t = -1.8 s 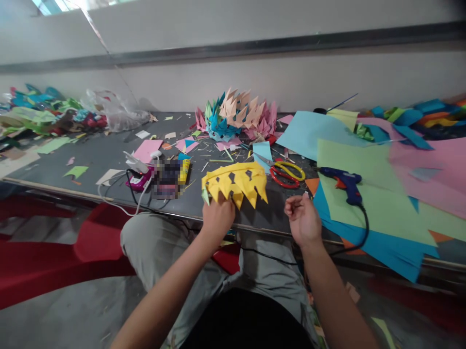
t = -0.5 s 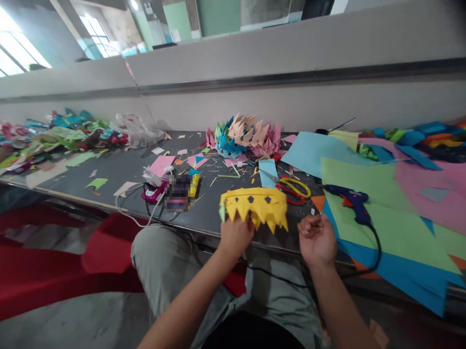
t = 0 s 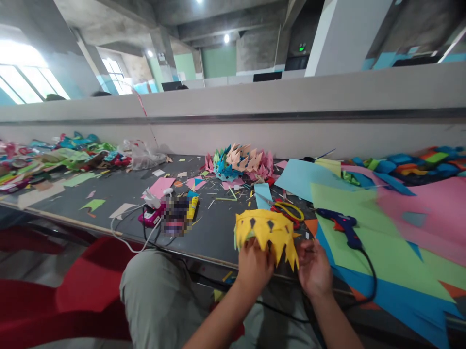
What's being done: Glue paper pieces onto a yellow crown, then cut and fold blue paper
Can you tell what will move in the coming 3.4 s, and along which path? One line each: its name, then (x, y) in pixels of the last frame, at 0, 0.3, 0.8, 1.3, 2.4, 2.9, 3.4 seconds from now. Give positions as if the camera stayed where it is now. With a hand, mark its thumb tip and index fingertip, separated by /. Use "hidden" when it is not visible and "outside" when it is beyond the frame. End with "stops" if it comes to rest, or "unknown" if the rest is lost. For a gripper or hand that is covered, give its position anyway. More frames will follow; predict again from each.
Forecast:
yellow paper crown: (267, 236) (218, 220) (273, 231) (265, 232) (248, 153) stops
left hand: (267, 252)/(268, 244) (235, 241)/(236, 235) (259, 252)/(272, 247) (215, 223)/(222, 222) (215, 224)/(220, 224) (275, 348)/(308, 324) unknown
right hand: (314, 240)/(303, 248) (312, 238)/(301, 246) (317, 251)/(315, 233) (277, 211)/(276, 210) (294, 183)/(293, 187) (384, 265)/(385, 266) (342, 230)/(350, 229)

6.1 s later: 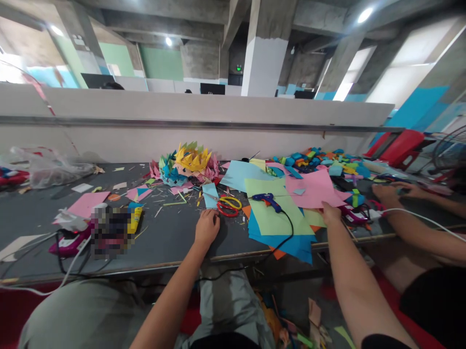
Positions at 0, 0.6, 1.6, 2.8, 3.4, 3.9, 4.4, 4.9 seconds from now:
stack of bright blue paper sheets: (285, 243) (274, 238) (277, 215) (272, 216) (272, 218) (271, 224) (264, 223) (265, 225)
left hand: (216, 216)/(220, 215) (242, 228)/(243, 228) (265, 222)/(260, 212) (270, 224)/(260, 208) (262, 214)/(260, 211) (255, 215)/(255, 213) (252, 211)/(251, 214) (261, 226)/(259, 231)

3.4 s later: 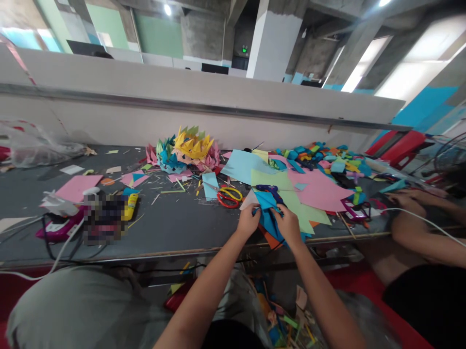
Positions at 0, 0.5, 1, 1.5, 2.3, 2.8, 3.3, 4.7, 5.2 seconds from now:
stack of bright blue paper sheets: (270, 211) (270, 216) (266, 214) (268, 217) (265, 224) (267, 222) (270, 226) hidden (190, 230)
left hand: (262, 208)/(260, 204) (255, 208)/(255, 206) (253, 204)/(252, 207) (262, 220)/(260, 225) (254, 220)/(250, 211) (257, 211)/(255, 212) (254, 211)/(251, 211) unknown
right hand: (271, 207)/(271, 205) (275, 203)/(275, 202) (272, 207)/(273, 217) (272, 207)/(275, 217) (257, 220)/(257, 213) (261, 218)/(254, 210) (258, 217)/(255, 208) (269, 207)/(266, 202) (239, 206)/(239, 201)

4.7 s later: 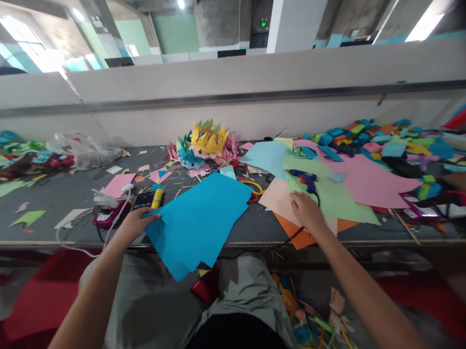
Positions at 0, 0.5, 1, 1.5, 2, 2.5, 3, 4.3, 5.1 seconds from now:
stack of bright blue paper sheets: hidden (208, 222) (208, 225) (189, 200) (199, 200) (210, 193) (211, 190) (217, 200) (219, 194)
right hand: (292, 200)/(289, 194) (257, 199)/(257, 193) (244, 203)/(244, 193) (240, 183)/(246, 164) (239, 197)/(237, 188) (247, 198)/(245, 194) (248, 192)/(247, 191) (253, 196)/(254, 193) (252, 195)/(254, 182)

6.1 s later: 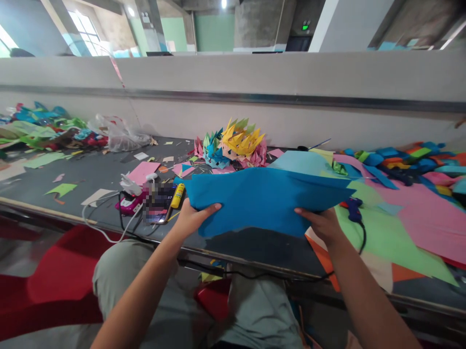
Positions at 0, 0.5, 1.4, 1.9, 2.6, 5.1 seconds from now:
stack of bright blue paper sheets: (258, 202) (258, 209) (257, 232) (260, 241) (274, 279) (275, 284)
left hand: (221, 206)/(215, 195) (216, 206)/(210, 202) (197, 206)/(187, 220) (209, 203)/(209, 194) (234, 236)/(232, 241) (230, 242)/(229, 242)
right hand: (292, 209)/(298, 190) (299, 204)/(301, 199) (307, 212)/(309, 211) unknown

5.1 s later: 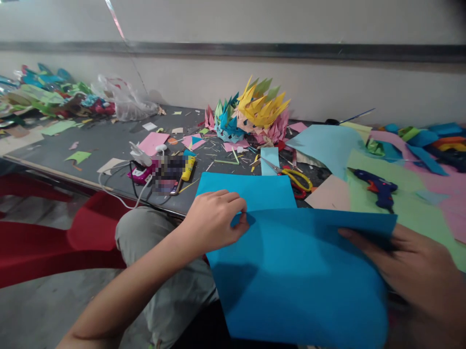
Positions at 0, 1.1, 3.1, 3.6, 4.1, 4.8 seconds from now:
stack of bright blue paper sheets: (288, 260) (279, 245) (266, 219) (264, 220) (256, 220) (259, 222)
left hand: (241, 216)/(240, 217) (222, 198)/(224, 200) (225, 184)/(220, 192) (225, 183)/(221, 191) (227, 188)/(225, 187) (223, 196)/(222, 182)
right hand: (342, 228)/(338, 226) (330, 222)/(328, 214) unknown

